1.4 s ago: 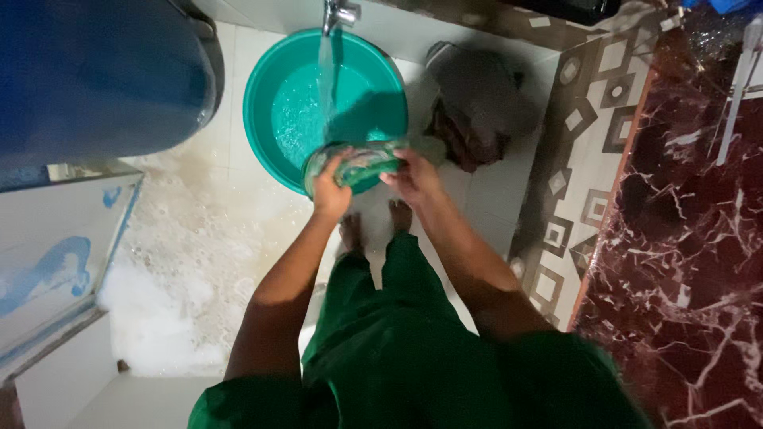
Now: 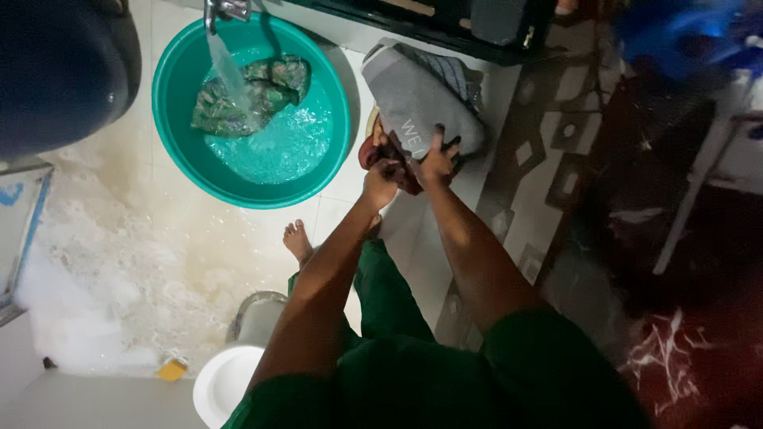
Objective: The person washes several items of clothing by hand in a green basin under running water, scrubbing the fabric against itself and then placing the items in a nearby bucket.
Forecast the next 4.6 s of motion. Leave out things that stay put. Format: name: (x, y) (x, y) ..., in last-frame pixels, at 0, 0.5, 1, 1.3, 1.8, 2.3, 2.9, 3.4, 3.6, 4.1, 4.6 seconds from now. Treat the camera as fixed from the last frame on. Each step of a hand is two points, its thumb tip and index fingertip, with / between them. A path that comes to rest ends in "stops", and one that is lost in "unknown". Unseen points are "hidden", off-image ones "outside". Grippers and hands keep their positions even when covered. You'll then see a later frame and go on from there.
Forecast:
gray cloth with lettering: (417, 101) (415, 87) (279, 155) (238, 107) (286, 103) stops
pink cloth with orange print: hidden (400, 122) (400, 122) (400, 122) (400, 122) (405, 114) (330, 157) (239, 138) stops
blue-gray striped cloth: (457, 79) (457, 79) (457, 79) (457, 79) (457, 79) (457, 79) (457, 79) (457, 79) (457, 79) (446, 135) (443, 143)
left hand: (400, 172)/(398, 164) (387, 172)/(379, 161) (289, 177)/(277, 164) (244, 181)/(234, 176) (338, 181)/(331, 172) (397, 165)/(392, 159) (305, 167)/(300, 161) (299, 195)/(290, 188) (357, 206)/(352, 197) (430, 191)/(425, 187) (411, 193)/(405, 186)
right hand: (411, 160)/(443, 127) (436, 144)/(443, 127) (304, 158)/(291, 132) (224, 141)/(218, 110) (370, 166)/(380, 152) (410, 144)/(424, 128) (325, 182)/(326, 164) (306, 205)/(308, 191) (376, 192)/(381, 176) (444, 162)/(486, 141) (443, 171)/(455, 162)

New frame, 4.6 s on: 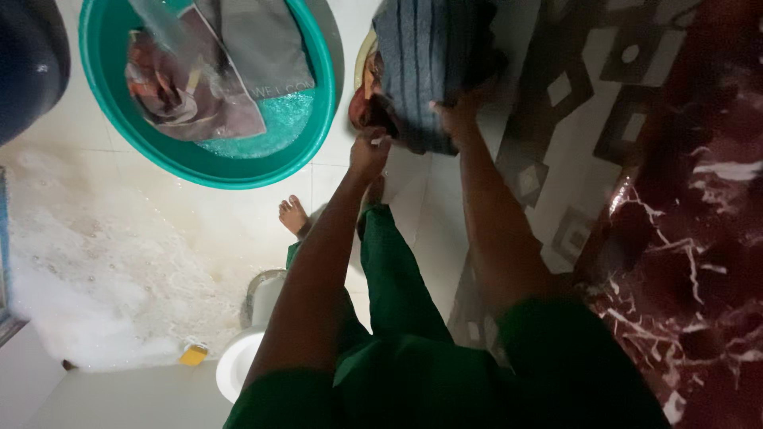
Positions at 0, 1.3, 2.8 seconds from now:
blue-gray striped cloth: (427, 69) (147, 106) (147, 106)
dark brown cloth: hidden (418, 96) (401, 150)
left hand: (389, 138)/(382, 129) (254, 199)/(251, 193) (353, 240)/(314, 167)
right hand: (429, 107)/(445, 95) (260, 194)/(260, 182) (396, 208)/(403, 193)

